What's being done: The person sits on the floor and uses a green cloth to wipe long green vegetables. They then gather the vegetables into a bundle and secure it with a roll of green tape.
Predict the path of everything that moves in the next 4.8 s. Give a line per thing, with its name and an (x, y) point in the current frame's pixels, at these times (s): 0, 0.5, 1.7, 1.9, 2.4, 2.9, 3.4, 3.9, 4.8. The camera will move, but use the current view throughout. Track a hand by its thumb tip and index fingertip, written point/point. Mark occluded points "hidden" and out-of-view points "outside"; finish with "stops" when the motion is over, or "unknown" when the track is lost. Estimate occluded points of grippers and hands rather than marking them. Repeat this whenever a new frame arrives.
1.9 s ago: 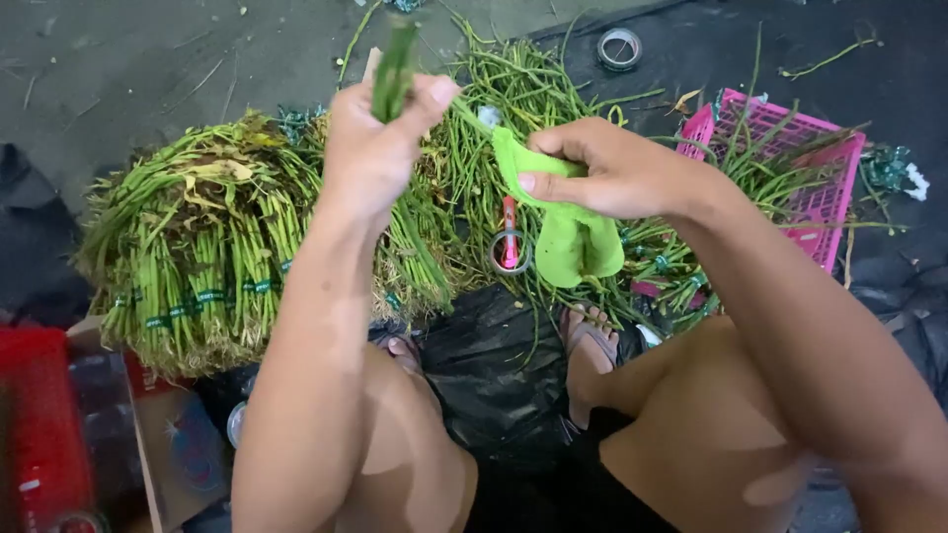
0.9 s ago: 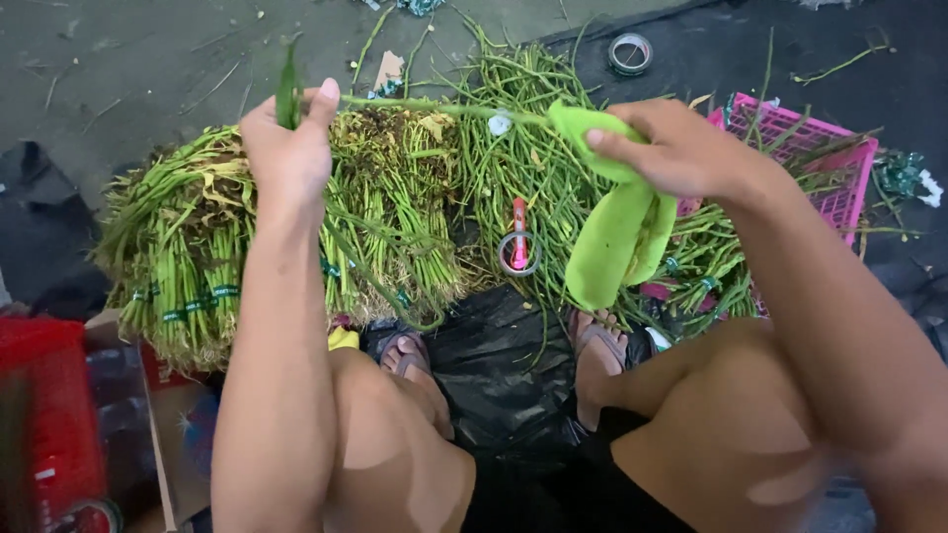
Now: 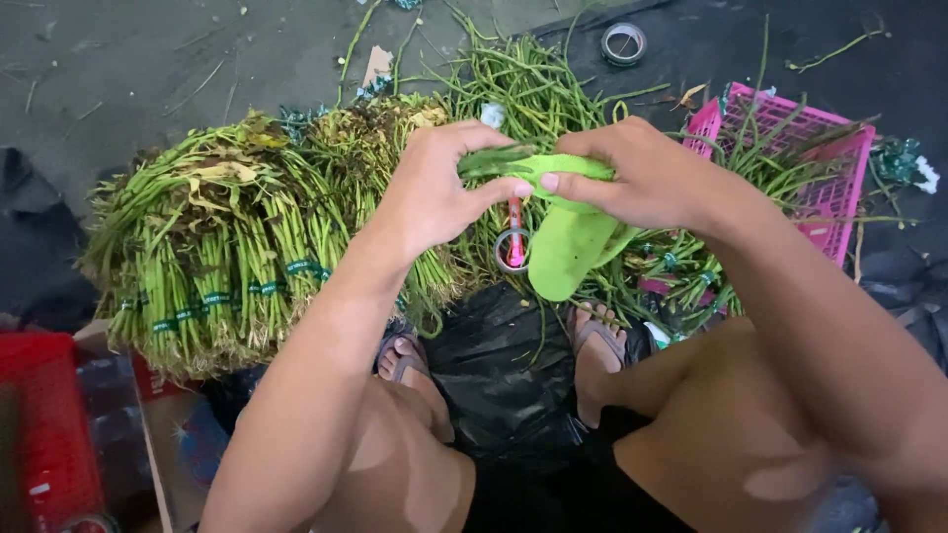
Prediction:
lime green cloth: (572, 230) (580, 230) (576, 212) (590, 210) (637, 222) (591, 244) (585, 226) (608, 245) (570, 239)
bunch of long green beans: (474, 169) (453, 170) (478, 184) (476, 184) (465, 187) (497, 190) (488, 184) (472, 183) (449, 189)
left hand: (517, 183)/(519, 153) (486, 183)/(495, 177) (529, 212)/(526, 185) (522, 208)/(524, 198) (498, 209)/(507, 201) (521, 212)/(532, 186) (537, 209)/(535, 186) (508, 206)/(512, 203) (493, 216)/(495, 207)
right hand: (554, 175)/(562, 194) (557, 182)/(572, 202) (573, 174)/(588, 171) (584, 182)/(602, 171) (634, 192)/(635, 172) (580, 194)/(587, 195) (573, 188)/(585, 177) (598, 207)/(615, 208) (577, 187)/(575, 188)

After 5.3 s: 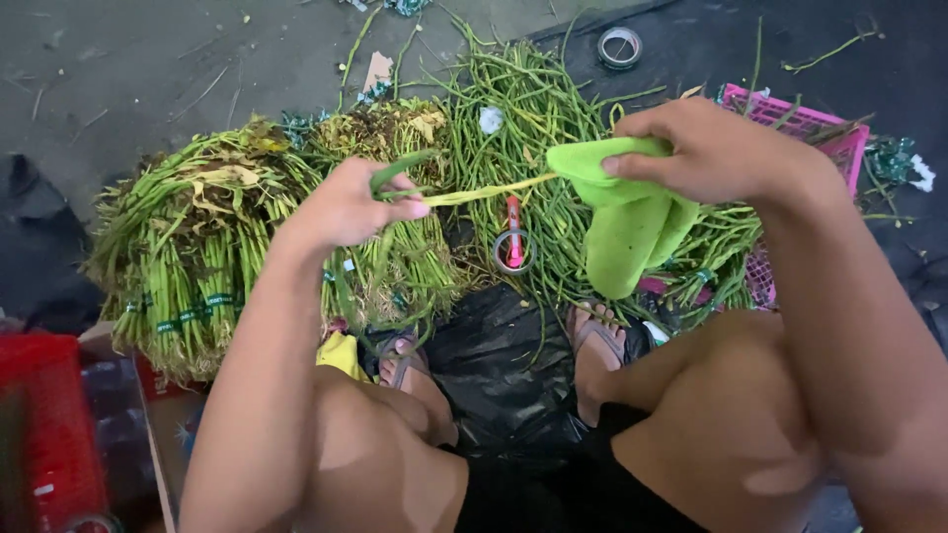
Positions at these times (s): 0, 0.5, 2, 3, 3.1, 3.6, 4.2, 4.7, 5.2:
lime green cloth: (625, 215) (642, 201) (567, 210) (558, 174) (559, 151) (518, 200) (573, 149) (616, 147) (615, 204)
bunch of long green beans: (382, 187) (350, 174) (473, 168) (424, 141) (427, 140) (450, 145) (495, 168) (443, 153) (437, 146)
left hand: (421, 212)/(418, 210) (377, 170)/(384, 194) (497, 194)/(501, 181) (476, 129)/(480, 122) (480, 128)/(481, 115) (493, 151)/(502, 148) (543, 180)/(540, 166) (510, 143)/(500, 140) (503, 125)/(498, 107)
right hand: (621, 168)/(625, 168) (650, 152)/(643, 123) (550, 124)/(554, 141) (575, 61)/(572, 82) (605, 38)/(586, 43) (515, 147)/(515, 98) (610, 29)/(595, 30) (703, 5)/(661, 20) (574, 107)/(598, 129)

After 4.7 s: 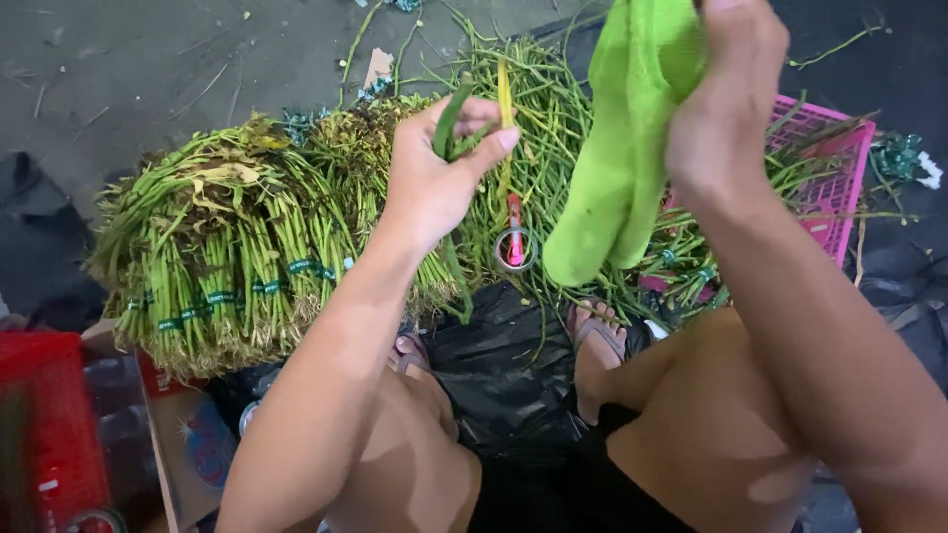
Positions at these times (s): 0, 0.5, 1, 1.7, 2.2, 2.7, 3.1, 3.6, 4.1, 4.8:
lime green cloth: (625, 141) (623, 199) (590, 209) (595, 229) (587, 200) (587, 197) (596, 197) (600, 218) (575, 253) (620, 169)
bunch of long green beans: (447, 145) (441, 138) (484, 152) (464, 141) (501, 133) (508, 135) (492, 128) (442, 128) (413, 150) (504, 159)
left hand: (516, 135)/(506, 132) (509, 117)/(503, 99) (538, 160)/(548, 144) (521, 121)/(534, 110) (522, 117)/(529, 146) (539, 121)/(559, 134) (515, 105)/(534, 134) (435, 58)/(471, 78) (382, 44)/(428, 51) (555, 154)/(561, 165)
right hand: outside/(673, 10) (583, 99)/(607, 122) (565, 134)/(562, 111) (543, 174)/(530, 163) (564, 118)/(560, 92) (568, 99)/(570, 75) (566, 102)/(567, 73) (579, 160)/(550, 110) (527, 205)/(548, 215) (653, 30)/(627, 38)

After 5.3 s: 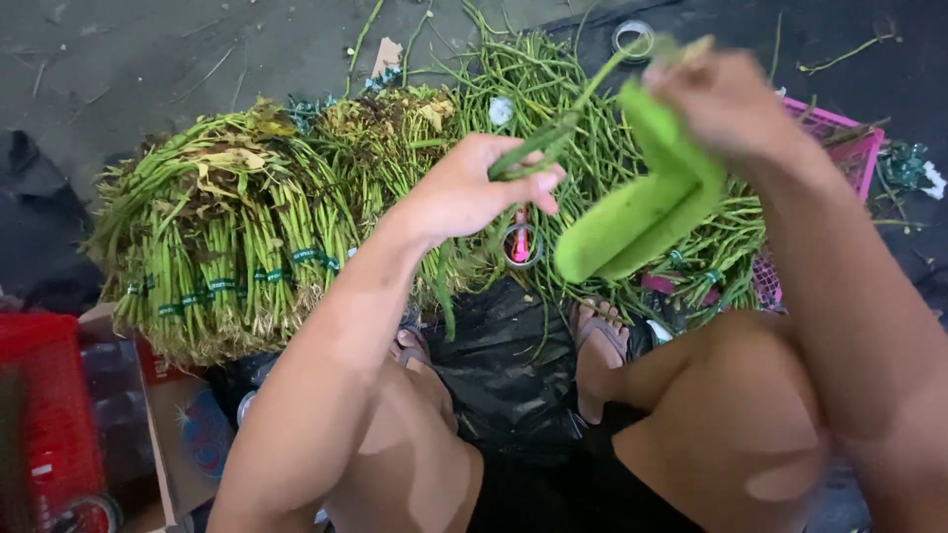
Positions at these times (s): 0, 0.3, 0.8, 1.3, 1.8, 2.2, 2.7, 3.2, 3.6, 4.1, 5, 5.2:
lime green cloth: (652, 195) (639, 196) (602, 237) (668, 174) (665, 200) (594, 247) (575, 241) (556, 254) (585, 249) (554, 330) (562, 344) (562, 344)
bunch of long green beans: (510, 166) (506, 160) (487, 162) (448, 143) (428, 135) (463, 147) (466, 135) (491, 144) (487, 149) (428, 129) (471, 196) (475, 197)
left hand: (560, 180)/(558, 184) (557, 165)/(560, 179) (535, 167)/(539, 178) (494, 165)/(478, 159) (484, 132)/(473, 135) (530, 136)/(526, 141) (483, 82)/(512, 98) (499, 99)/(544, 99) (492, 103)/(511, 138) (443, 109)/(454, 142) (480, 192)/(494, 204) (480, 197)/(493, 198)
right hand: (658, 82)/(657, 92) (591, 149)/(582, 116) (588, 177)/(564, 154) (648, 92)/(645, 68) (672, 143)/(647, 96) (545, 186)/(553, 180) (536, 147)/(533, 183) (517, 158)/(526, 197) (523, 205)/(533, 208) (497, 367)/(494, 346) (553, 265)/(550, 268) (554, 262)/(552, 268)

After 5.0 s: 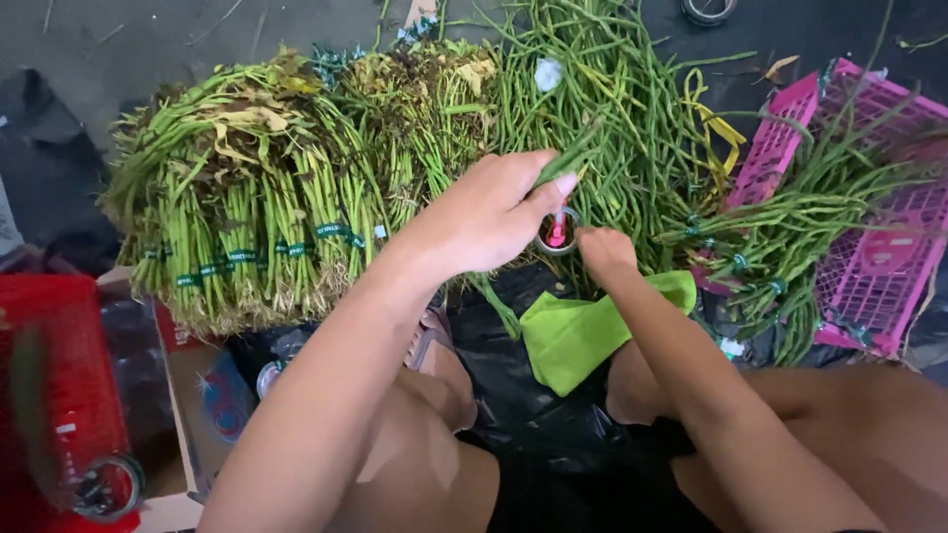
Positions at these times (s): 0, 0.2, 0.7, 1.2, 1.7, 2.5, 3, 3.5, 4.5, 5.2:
lime green cloth: (585, 332) (585, 332) (585, 332) (585, 332) (585, 332) (585, 332) (585, 332) (600, 324) (591, 319) (674, 288)
bunch of long green beans: (536, 184) (539, 185) (521, 178) (521, 176) (513, 178) (527, 187) (525, 178) (499, 169) (534, 181) (520, 162)
left hand: (551, 181)/(561, 193) (549, 186)/(559, 185) (536, 168)/(548, 176) (539, 174)/(543, 201) (528, 175)/(536, 198) (584, 187)/(568, 192) (595, 183)/(548, 207) (557, 170)/(536, 185) (595, 192)/(571, 202) (583, 159)/(558, 187)
right hand: (591, 243)/(587, 246) (593, 240)/(590, 247) (616, 179)/(621, 176) (647, 157)/(658, 150) (626, 254)/(610, 247) (582, 322)/(573, 330) (684, 131)/(656, 142) (637, 296)/(633, 277) (638, 291)/(638, 280) (699, 212)/(703, 209)

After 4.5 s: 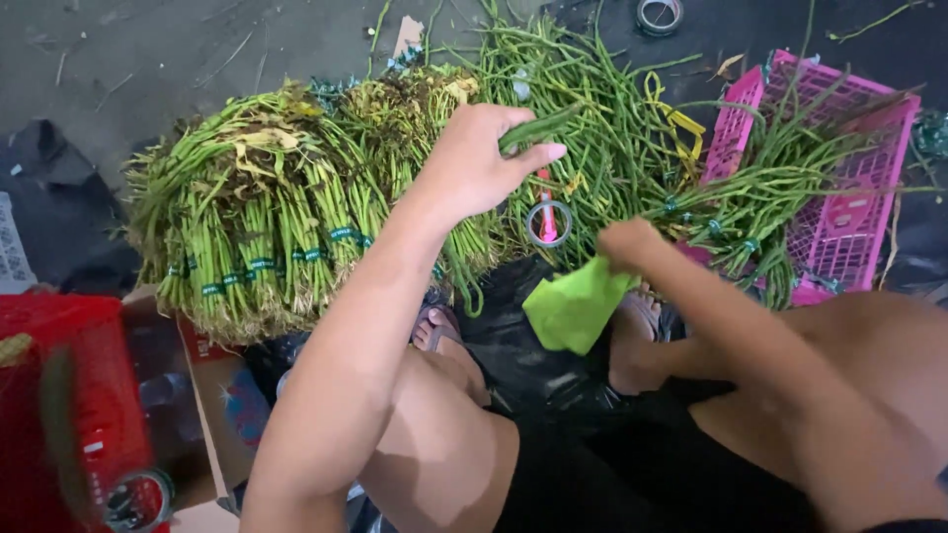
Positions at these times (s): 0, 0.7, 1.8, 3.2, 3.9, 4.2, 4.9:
lime green cloth: (581, 302) (626, 212) (599, 131) (576, 167) (590, 169) (600, 140) (609, 152)
bunch of long green beans: (507, 148) (492, 128) (527, 114) (537, 131) (541, 133) (529, 125) (514, 103)
left hand: (557, 151)/(539, 163) (542, 120)/(525, 146) (582, 101)/(578, 116) (551, 141)/(573, 134) (552, 151)/(572, 155) (578, 126)/(587, 119) (574, 95)/(578, 75)
right hand: (621, 273)/(619, 262) (642, 157)/(646, 157) (615, 80)/(593, 69) (588, 124)/(584, 109) (600, 120)/(581, 106) (623, 84)/(602, 77) (606, 91)/(597, 85)

